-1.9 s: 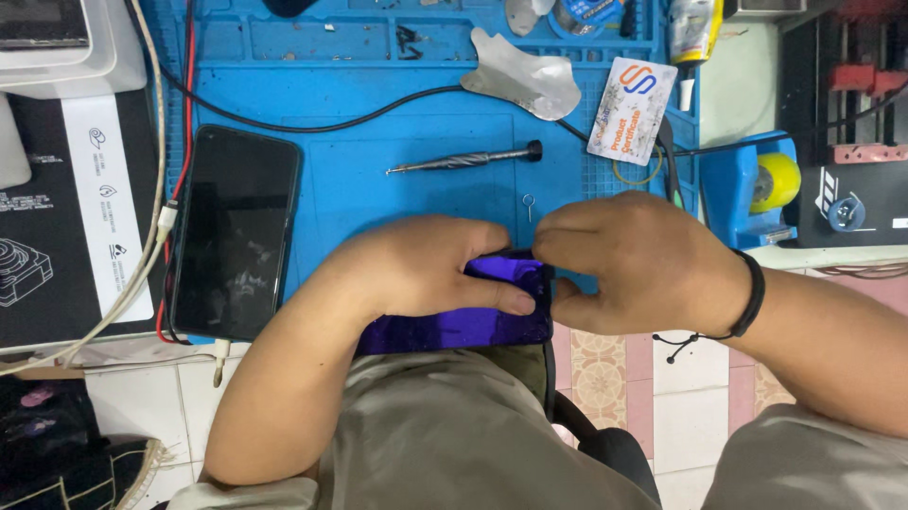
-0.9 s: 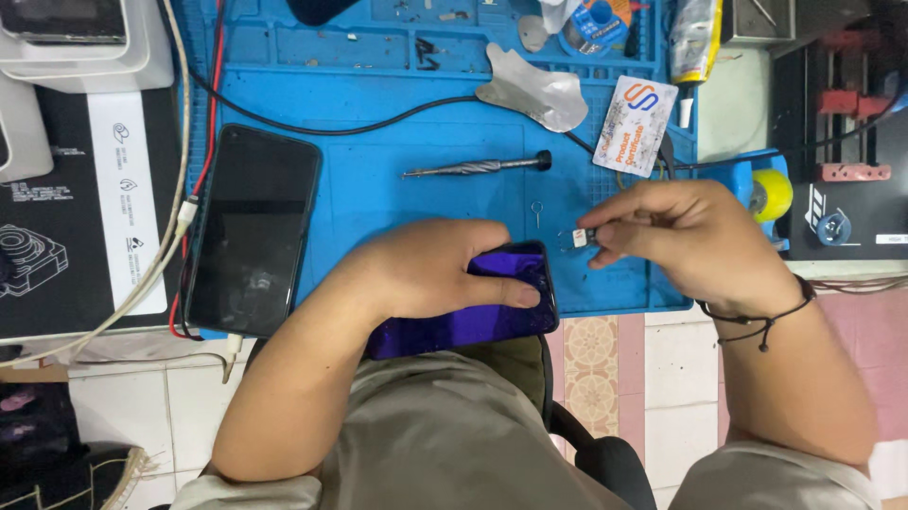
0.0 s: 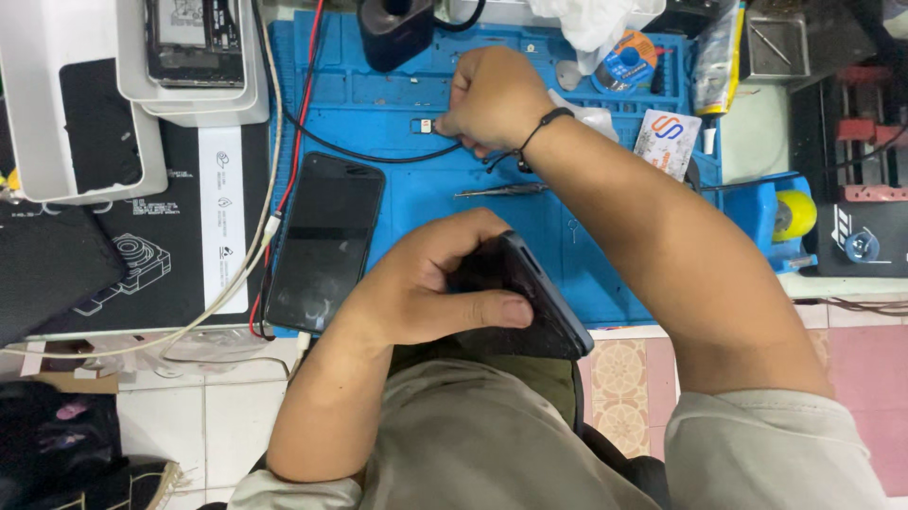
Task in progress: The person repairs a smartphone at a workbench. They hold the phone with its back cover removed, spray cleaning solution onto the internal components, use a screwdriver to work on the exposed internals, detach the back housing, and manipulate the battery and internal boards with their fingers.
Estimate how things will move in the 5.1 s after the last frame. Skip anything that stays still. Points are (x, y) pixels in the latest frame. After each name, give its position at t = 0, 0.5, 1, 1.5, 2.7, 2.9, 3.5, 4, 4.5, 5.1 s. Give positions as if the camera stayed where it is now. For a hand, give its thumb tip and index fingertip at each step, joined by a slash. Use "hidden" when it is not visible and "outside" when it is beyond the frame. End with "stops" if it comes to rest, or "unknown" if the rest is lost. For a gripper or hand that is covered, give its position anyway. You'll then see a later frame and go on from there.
smartphone under repair: (511, 305) (523, 263) (559, 297) (555, 302) (522, 300) (520, 300) (517, 299) (574, 295) (548, 240) (505, 237)
black plastic motherboard cover: hidden hidden hidden hidden hidden hidden hidden hidden (578, 231) (533, 227)
left hand: (519, 318)/(520, 269) (521, 276)/(505, 241) (573, 329)/(552, 273) (590, 335)/(574, 293) (583, 332)/(574, 312) (584, 333)/(573, 314) (580, 338)/(568, 314) (577, 332)/(544, 278) (539, 271)/(503, 188) (546, 301)/(476, 171)
right hand: (436, 120)/(461, 115) (613, 293)/(593, 252) (639, 332)/(595, 273) (636, 321)/(622, 295) (639, 354)/(616, 320) (643, 361)/(616, 327) (632, 346)/(621, 323) (644, 339)/(631, 299) (623, 285)/(614, 247) (573, 290)/(576, 255)

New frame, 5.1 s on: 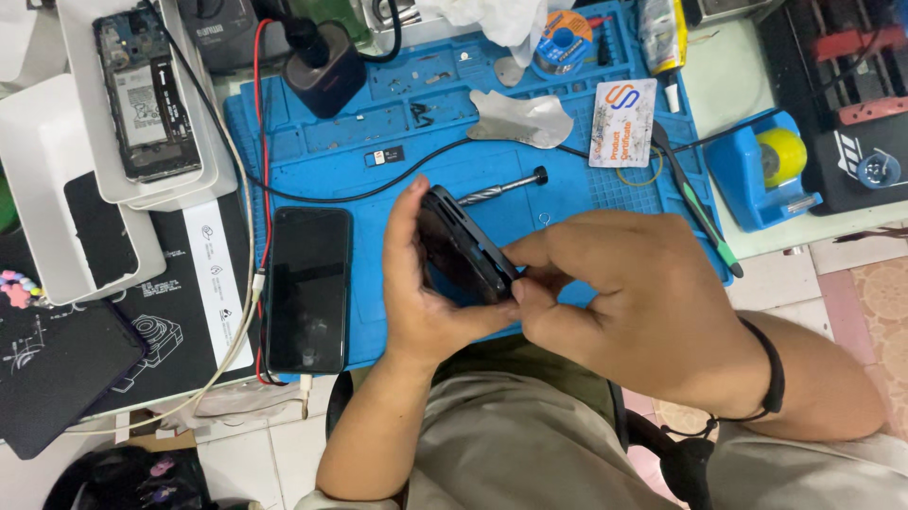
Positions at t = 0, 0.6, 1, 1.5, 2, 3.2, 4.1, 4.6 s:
smartphone under repair: (457, 252) (410, 244) (401, 261) (353, 293) (323, 301) (502, 271) (452, 257) (444, 254)
black plastic motherboard cover: (475, 238) (459, 208) (493, 161) (378, 150) (250, 185) (258, 216) stops
left hand: (524, 305)/(422, 192) (457, 294)/(382, 167) (316, 260)/(392, 160) (236, 285)/(367, 191) (212, 284)/(332, 199) (462, 322)/(392, 239) (455, 306)/(382, 214) (448, 299)/(372, 208)
right hand: (525, 294)/(520, 259) (521, 243)/(515, 223) (564, 177)/(555, 163) (421, 127)/(411, 126) (261, 143)/(255, 135) (560, 316)/(504, 219) (493, 249)/(465, 249) (497, 247)/(463, 248)

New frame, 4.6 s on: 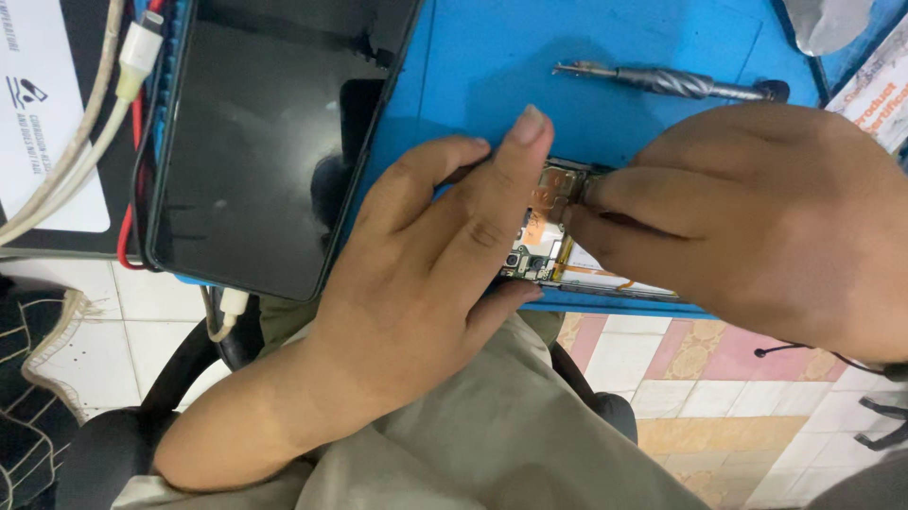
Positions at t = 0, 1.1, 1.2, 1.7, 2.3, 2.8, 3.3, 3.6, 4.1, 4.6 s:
smartphone under repair: (567, 234) (579, 241) (579, 239) (573, 230) (588, 238) (584, 233) (579, 216) (579, 191) (583, 177) (577, 164)
left hand: (532, 298)/(540, 128) (531, 301)/(511, 127) (533, 302)/(514, 124) (536, 297)/(519, 108) (534, 299)/(534, 121) (533, 303)/(531, 124) (532, 285)/(534, 104) (531, 265)/(537, 92) (548, 235)/(553, 88) (532, 179)/(553, 89)
right hand: (638, 246)/(584, 220) (642, 229)/(626, 202) (646, 233)/(612, 201) (641, 236)/(591, 192) (608, 186)/(561, 191) (616, 227)/(556, 189) (622, 220)/(593, 189) (611, 204)/(601, 181) (615, 195)/(601, 171) (612, 202)/(604, 175)

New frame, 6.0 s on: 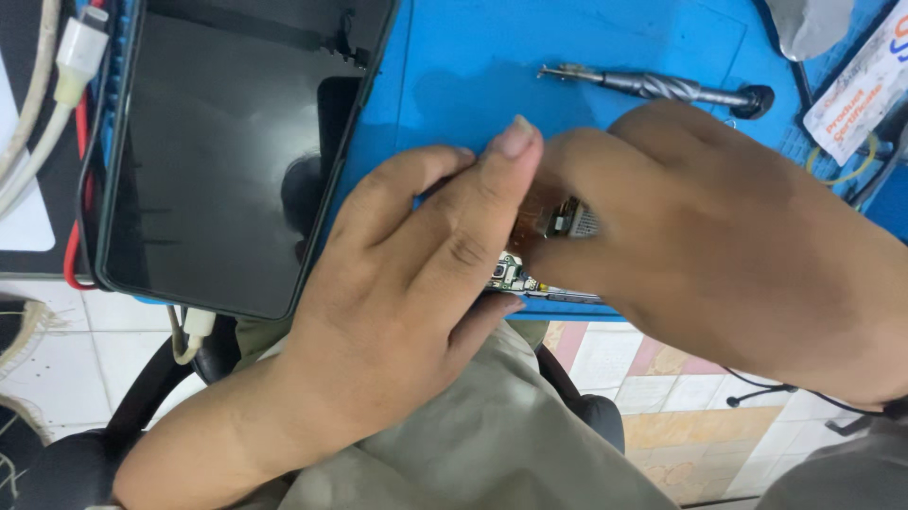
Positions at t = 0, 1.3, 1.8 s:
smartphone under repair: (565, 238) (572, 216) (575, 214)
left hand: (512, 300)/(529, 138) (518, 276)/(526, 119) (514, 251)/(524, 122)
right hand: (596, 257)/(533, 251) (582, 289)/(554, 253) (606, 280)/(564, 250)

